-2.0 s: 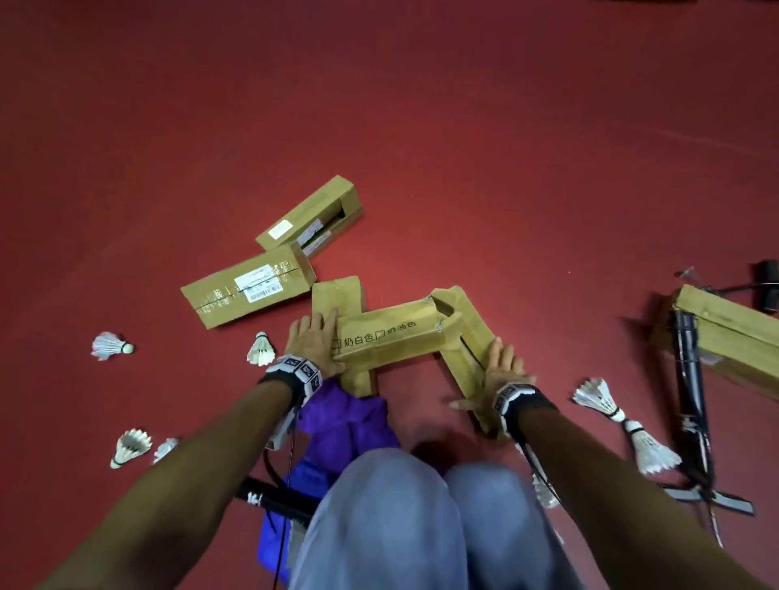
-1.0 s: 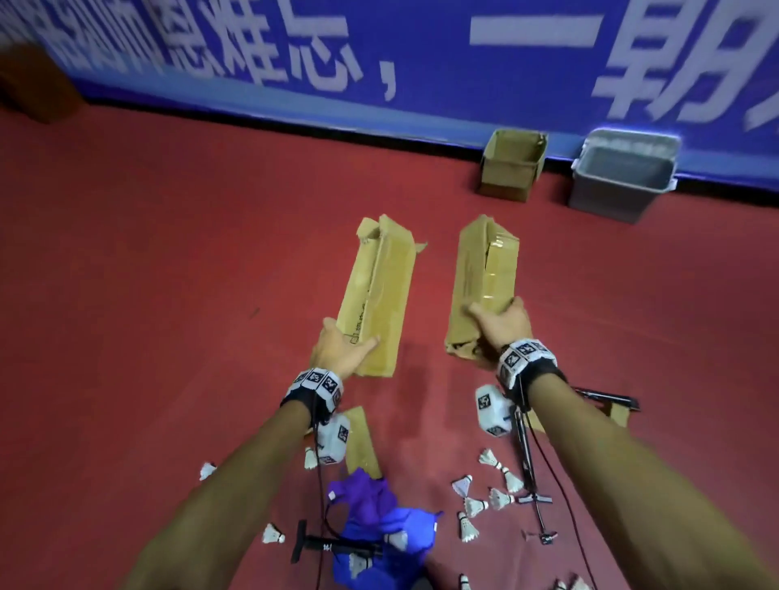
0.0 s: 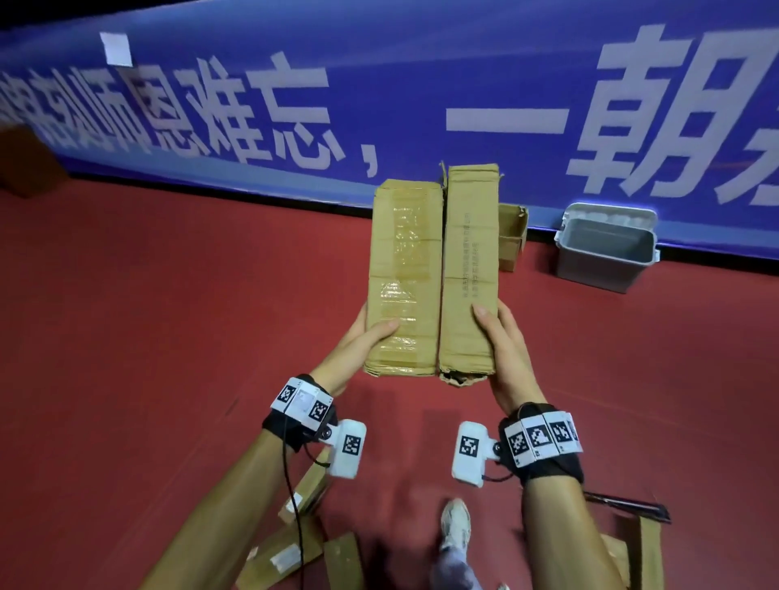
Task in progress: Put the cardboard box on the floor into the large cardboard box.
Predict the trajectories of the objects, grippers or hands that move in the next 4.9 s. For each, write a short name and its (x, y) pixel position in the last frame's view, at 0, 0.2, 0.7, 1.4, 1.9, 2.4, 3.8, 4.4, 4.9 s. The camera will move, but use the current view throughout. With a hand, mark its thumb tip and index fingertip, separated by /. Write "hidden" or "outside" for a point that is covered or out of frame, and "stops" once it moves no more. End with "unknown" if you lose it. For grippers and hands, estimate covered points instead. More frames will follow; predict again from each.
taped cardboard box with black characters: (405, 277) (418, 205) (433, 140) (499, 109) (503, 94) (488, 129) (481, 223) (476, 232) (475, 238)
long cardboard box with torn end: (470, 274) (470, 199) (472, 128) (522, 100) (529, 81) (508, 117) (495, 226) (488, 243) (487, 243)
left hand: (400, 323)/(392, 299) (421, 224)/(412, 214) (434, 142)/(427, 140) (495, 103)/(498, 106) (501, 91)/(500, 95) (485, 123)/(481, 120) (476, 220)/(476, 223) (476, 237)/(476, 226) unknown
right hand: (473, 308)/(479, 295) (475, 221)/(480, 216) (471, 143)/(479, 139) (518, 106)/(524, 109) (523, 85)/(523, 90) (504, 108)/(506, 126) (495, 227)/(495, 228) (487, 244)/(488, 245) (488, 243)/(491, 244)

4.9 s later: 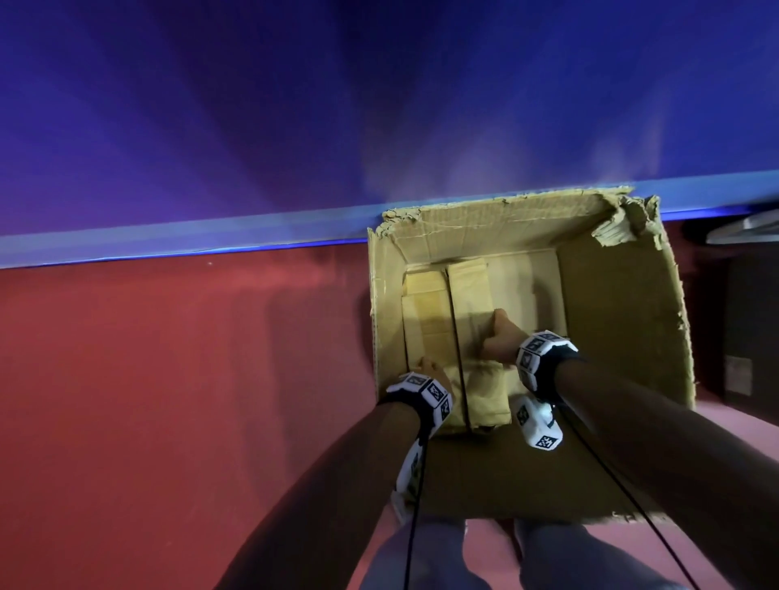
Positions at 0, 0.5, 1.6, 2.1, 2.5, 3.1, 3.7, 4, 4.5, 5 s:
taped cardboard box with black characters: (431, 341) (430, 338) (439, 392) (439, 392) (439, 392) hidden hidden hidden hidden hidden
long cardboard box with torn end: (478, 343) (484, 340) (510, 373) (510, 373) (510, 373) hidden hidden hidden hidden hidden

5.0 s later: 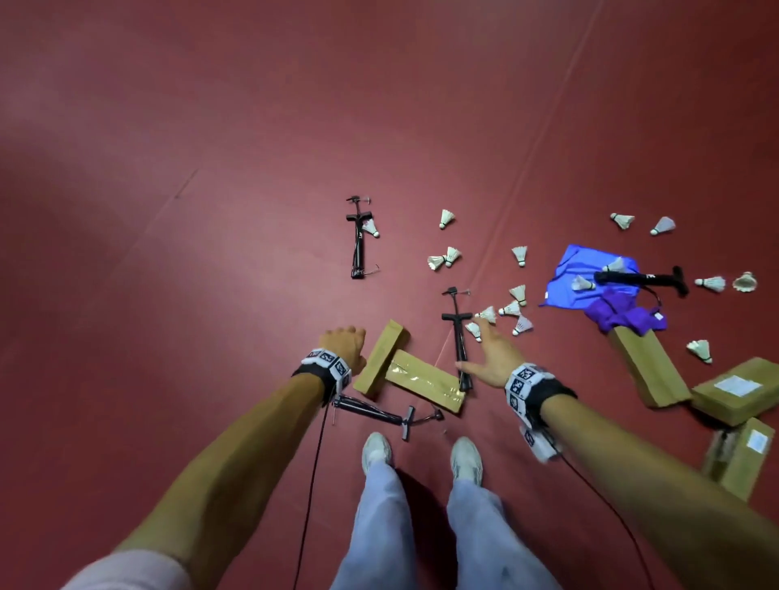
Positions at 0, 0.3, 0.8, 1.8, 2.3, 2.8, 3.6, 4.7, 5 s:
narrow plain cardboard box: (381, 358) (381, 358) (384, 352) (396, 329) (484, 233) (557, 187) (444, 224) hidden hidden
wide creased cardboard box: (426, 381) (426, 381) (417, 377) (457, 348) (555, 282) (637, 249) (519, 266) outside hidden
left hand: (364, 355)/(359, 337) (366, 382)/(365, 365) (375, 388)/(363, 364) (386, 372)/(368, 349) (438, 346)/(424, 288) (540, 347)/(512, 260) (443, 298)/(440, 277) unknown
right hand: (455, 365)/(474, 319) (449, 390)/(459, 364) (426, 399)/(428, 363) (443, 362)/(485, 338) (536, 299)/(577, 294) (681, 271)/(652, 257) (542, 296)/(529, 268) unknown

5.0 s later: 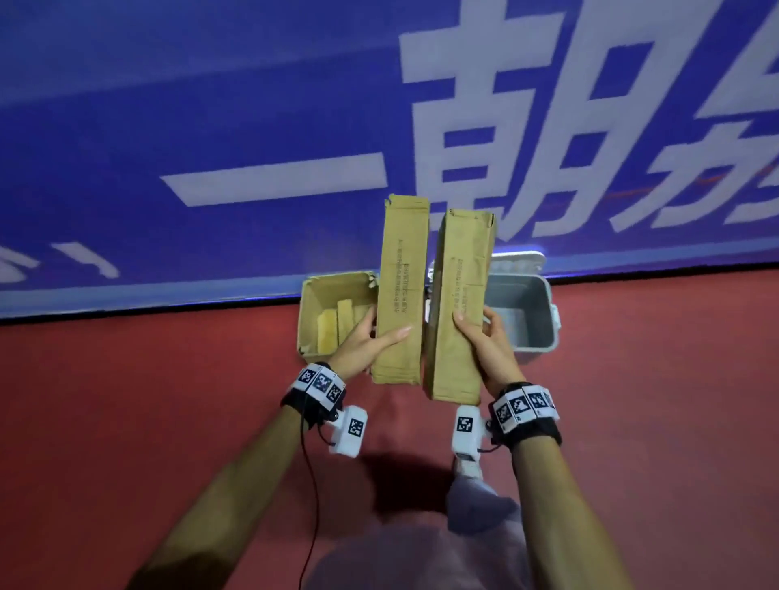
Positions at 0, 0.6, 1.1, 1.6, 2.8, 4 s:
narrow plain cardboard box: (402, 290) (299, 245) (302, 242) (340, 311) (358, 331) (359, 334)
wide creased cardboard box: (460, 305) (338, 238) (338, 251) (362, 308) (375, 325) (378, 335)
left hand: (410, 326)/(397, 304) (306, 259)/(300, 254) (299, 242)/(295, 243) (335, 299)/(327, 306) (351, 330)/(354, 329) (353, 336)/(345, 342)
right hand: (453, 315)/(469, 308) (328, 231)/(333, 236) (322, 234)/(329, 239) (345, 289)/(350, 295) (364, 307)/(371, 314) (365, 330)/(377, 333)

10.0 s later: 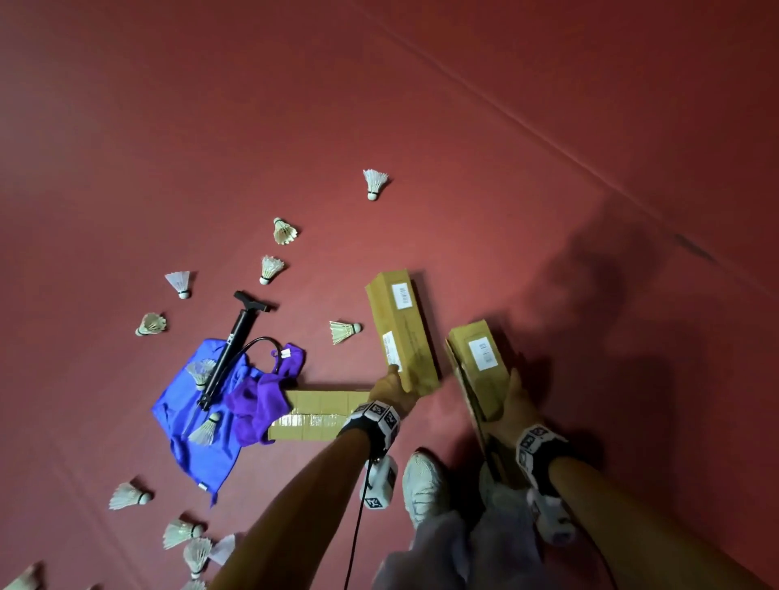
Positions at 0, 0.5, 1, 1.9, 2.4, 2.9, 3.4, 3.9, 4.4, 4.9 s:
cardboard box with two white labels: (402, 332) (384, 330) (412, 322) hidden hidden hidden hidden hidden outside outside
open-sided cardboard box with barcode label: (483, 383) (468, 358) (562, 386) hidden hidden hidden hidden hidden hidden outside
left hand: (412, 386)/(394, 371) (430, 375)/(386, 368) (439, 403)/(396, 374) unknown
right hand: (478, 424)/(516, 367) (470, 395)/(488, 359) (543, 419)/(587, 384) unknown

